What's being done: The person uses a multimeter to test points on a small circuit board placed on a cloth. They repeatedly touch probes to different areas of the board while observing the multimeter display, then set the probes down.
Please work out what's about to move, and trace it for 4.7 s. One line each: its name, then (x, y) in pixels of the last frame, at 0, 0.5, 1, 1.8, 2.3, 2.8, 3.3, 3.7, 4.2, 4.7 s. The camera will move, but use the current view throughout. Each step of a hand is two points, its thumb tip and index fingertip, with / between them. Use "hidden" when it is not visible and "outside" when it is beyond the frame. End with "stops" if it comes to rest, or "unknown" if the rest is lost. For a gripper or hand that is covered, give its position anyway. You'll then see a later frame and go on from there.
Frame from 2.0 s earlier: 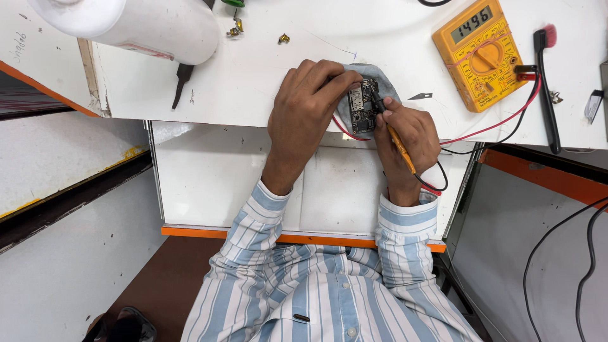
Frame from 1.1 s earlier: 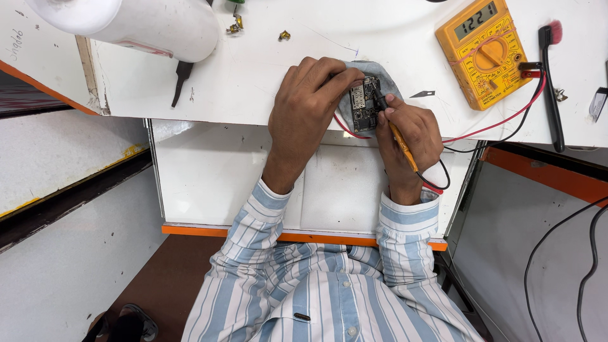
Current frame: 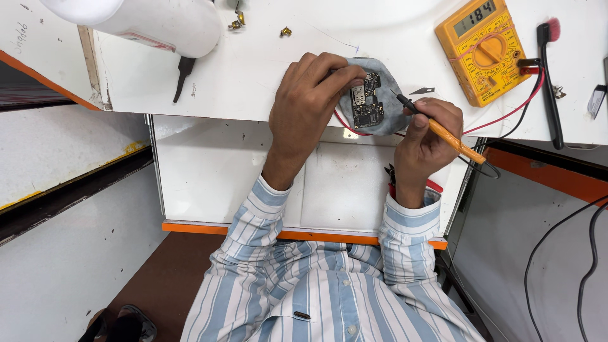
orange-handled multimeter probe: (440, 130) (435, 128) (432, 128) (430, 127) (430, 127) (429, 126) (433, 131) (432, 141) stops
right hand: (418, 114)/(422, 104) (414, 109)/(418, 101) (411, 107)/(413, 102) (409, 107)/(411, 102) (410, 106)/(412, 102) (409, 104)/(410, 101) (412, 112)/(413, 109) (417, 123)/(414, 120) stops

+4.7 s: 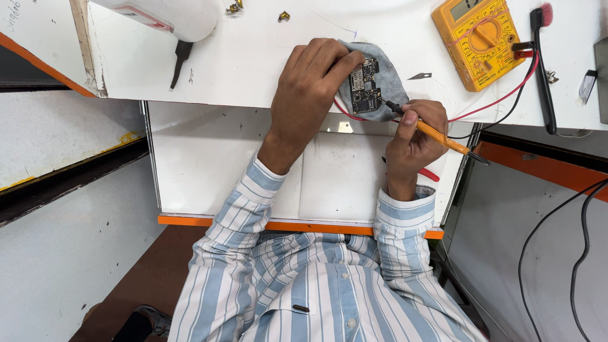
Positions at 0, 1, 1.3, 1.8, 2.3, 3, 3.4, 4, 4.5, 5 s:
orange-handled multimeter probe: (427, 128) (430, 129) (421, 133) (415, 136) stops
right hand: (412, 109)/(407, 109) (415, 111)/(411, 110) (404, 115)/(401, 114) (394, 118)/(394, 118) (391, 116)/(391, 118) (393, 114)/(392, 117) (397, 114)/(396, 114) stops

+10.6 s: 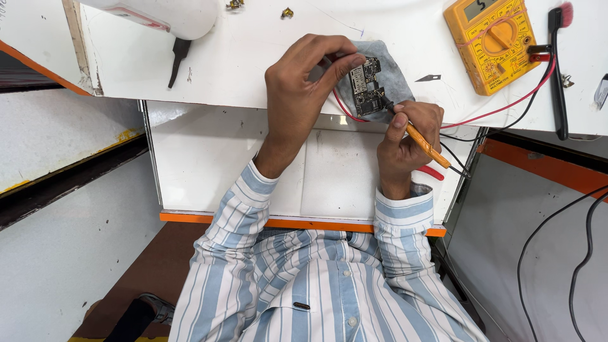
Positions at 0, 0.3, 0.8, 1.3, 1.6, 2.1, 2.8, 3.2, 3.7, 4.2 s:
left hand: (359, 63)/(355, 47) (358, 66)/(363, 39) (354, 67)/(367, 40) (354, 68)/(368, 39) (353, 66)/(367, 37) (360, 63)/(373, 38) (362, 54)/(367, 13) (340, 108)/(343, 84) (349, 110)/(355, 84) (348, 102)/(356, 82)
right hand: (400, 111)/(400, 112) (401, 111)/(401, 112) (399, 111)/(399, 113) (400, 111)/(400, 112) (400, 110)/(400, 113) (398, 104)/(398, 107) (394, 102)/(393, 104) (394, 102)/(395, 104) (395, 102)/(395, 104) (410, 106)/(410, 103)

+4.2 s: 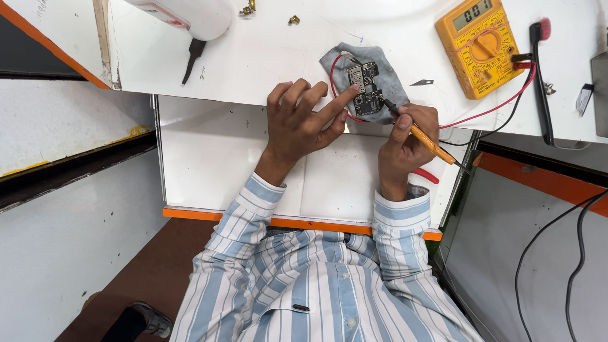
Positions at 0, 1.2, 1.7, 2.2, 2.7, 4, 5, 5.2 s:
orange-handled multimeter probe: (419, 133) (444, 137) (433, 139) (439, 136) (436, 133) (434, 132) (433, 132) (424, 135)
left hand: (348, 107)/(356, 87) (349, 113)/(351, 91) (357, 118)/(358, 92) (360, 120)/(354, 91) (355, 93)/(368, 61) (351, 98)/(366, 67) (347, 95)/(365, 67) (347, 95)/(361, 68)
right hand: (406, 111)/(406, 108) (436, 122)/(431, 119) (419, 122)/(414, 121) (429, 121)/(422, 120) (424, 117)/(418, 116) (424, 114)/(417, 112) (420, 116)/(413, 113) (410, 118)/(408, 113)

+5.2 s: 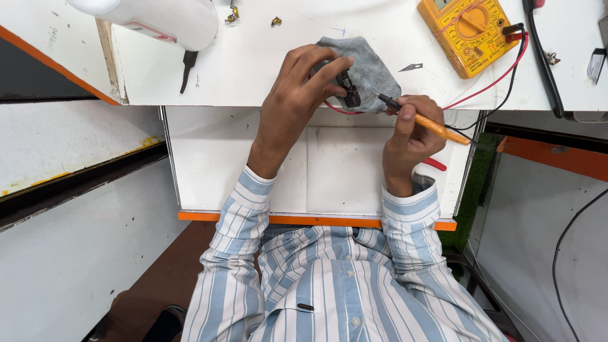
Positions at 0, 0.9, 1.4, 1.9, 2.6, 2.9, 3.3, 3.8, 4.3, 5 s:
small black circuit board: (347, 84) (329, 94) stops
orange-handled multimeter probe: (425, 121) (391, 123) (379, 113) (379, 112) (383, 106) stops
left hand: (343, 89)/(351, 60) (326, 101)/(327, 74) (320, 106)/(320, 79) (322, 106)/(323, 80) (327, 105)/(327, 79) (333, 117)/(327, 78) (337, 125)/(322, 79) (331, 127)/(313, 86) stops
right hand: (408, 105)/(407, 100) (376, 114)/(375, 106) (369, 108)/(367, 100) (370, 107)/(365, 99) (375, 100)/(369, 95) stops

